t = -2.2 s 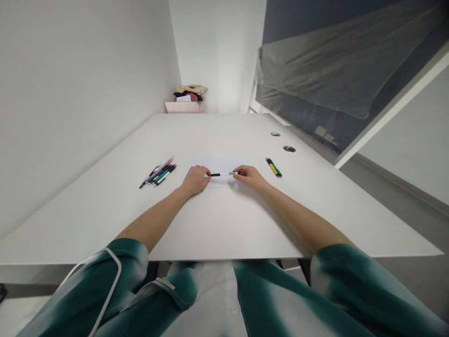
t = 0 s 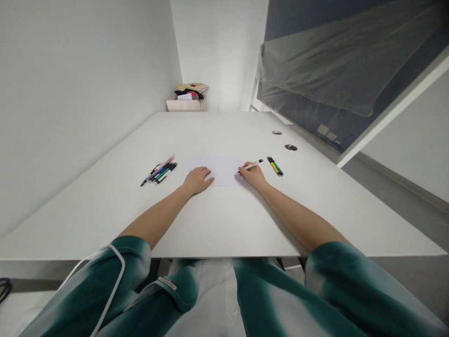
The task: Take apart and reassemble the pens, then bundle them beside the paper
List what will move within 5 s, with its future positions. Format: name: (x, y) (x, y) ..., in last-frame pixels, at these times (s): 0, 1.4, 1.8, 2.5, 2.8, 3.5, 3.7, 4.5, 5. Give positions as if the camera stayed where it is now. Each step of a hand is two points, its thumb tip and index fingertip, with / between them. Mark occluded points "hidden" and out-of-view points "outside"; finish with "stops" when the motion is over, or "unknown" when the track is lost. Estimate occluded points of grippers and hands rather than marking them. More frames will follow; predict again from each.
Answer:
white pen with black grip: (250, 167) (241, 172) (231, 169) (224, 173) (223, 178) (266, 164) (269, 165) stops
left hand: (213, 178)/(210, 174) (220, 177)/(220, 170) (219, 176)/(221, 176) (211, 173)/(212, 171) (212, 173)/(213, 171) (210, 174)/(208, 159) stops
right hand: (239, 168)/(241, 172) (230, 172)/(227, 172) (248, 153)/(233, 167) (231, 173)/(227, 176) (230, 183)/(232, 185) (267, 166)/(269, 170) (271, 168)/(273, 170) (274, 169)/(276, 170) (274, 165)/(278, 164)

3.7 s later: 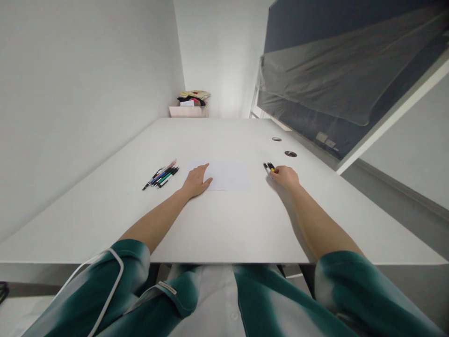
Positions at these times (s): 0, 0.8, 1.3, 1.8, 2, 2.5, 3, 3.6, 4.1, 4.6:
left hand: (211, 179)/(209, 165) (210, 180)/(209, 167) (210, 181)/(209, 167) (210, 181)/(209, 168) (210, 181)/(209, 168) (211, 181)/(210, 168) (211, 182)/(210, 168) (211, 181)/(209, 174) stops
right hand: (271, 173)/(273, 176) (274, 175)/(276, 175) (274, 170)/(278, 170) (274, 173)/(274, 168) (273, 172)/(274, 168) (273, 171)/(274, 168) (272, 171)/(272, 169) (273, 164)/(271, 162) (238, 183)/(238, 177) (238, 182)/(238, 177)

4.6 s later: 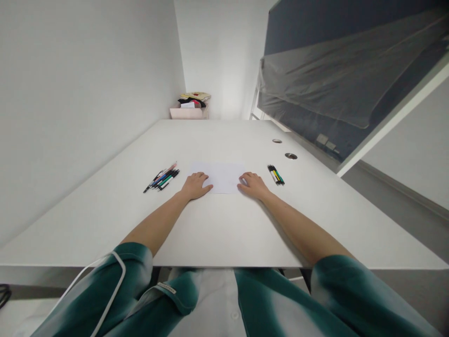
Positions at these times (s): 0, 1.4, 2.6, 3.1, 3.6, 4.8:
left hand: (212, 184)/(208, 177) (181, 174)/(180, 173) (210, 175)/(209, 174) stops

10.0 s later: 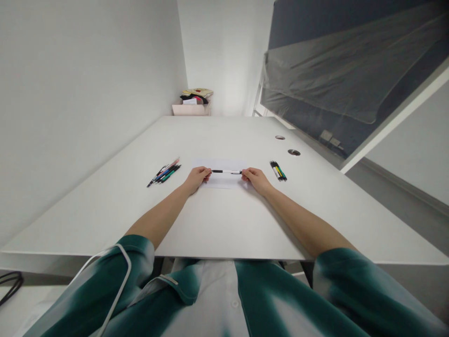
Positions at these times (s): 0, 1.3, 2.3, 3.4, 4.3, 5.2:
white pen with black grip and clip: (227, 172) (226, 172) (227, 172) (233, 176) (234, 178) (234, 180)
left hand: (213, 169)/(210, 174) (213, 168)/(210, 176) (214, 168)/(210, 176) (218, 177)/(218, 176) (220, 175)/(221, 177) (220, 177)/(220, 180)
right hand: (241, 170)/(243, 177) (242, 169)/(243, 177) (241, 169)/(243, 178) (237, 180)/(232, 178) (233, 178)/(234, 183) (232, 182)/(230, 182)

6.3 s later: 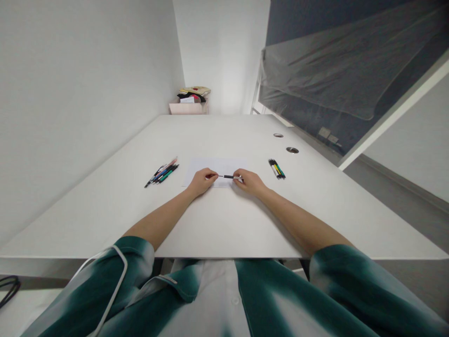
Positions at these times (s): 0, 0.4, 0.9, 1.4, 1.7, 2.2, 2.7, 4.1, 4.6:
white pen with black grip and clip: (236, 178) (245, 170) (236, 175) stops
thin ink refill: (222, 176) (220, 172) (225, 179) (234, 179) stops
small pen spring: hidden hidden hidden (217, 176) (224, 179) (227, 184) (229, 182) hidden hidden
left hand: (217, 176)/(218, 177) (210, 173)/(211, 174) (215, 179)/(217, 181) (213, 177)/(214, 178) (223, 181)/(225, 182) (215, 180)/(215, 181) (203, 173)/(203, 169) (201, 175)/(201, 171) (225, 189)/(227, 179)
right hand: (235, 180)/(232, 178) (249, 173)/(243, 170) (235, 177)/(231, 173) (235, 179)/(233, 177) (227, 182)/(224, 182) (229, 184)/(228, 184) (246, 172)/(245, 169) (248, 174)/(247, 172) (235, 182)/(229, 179)

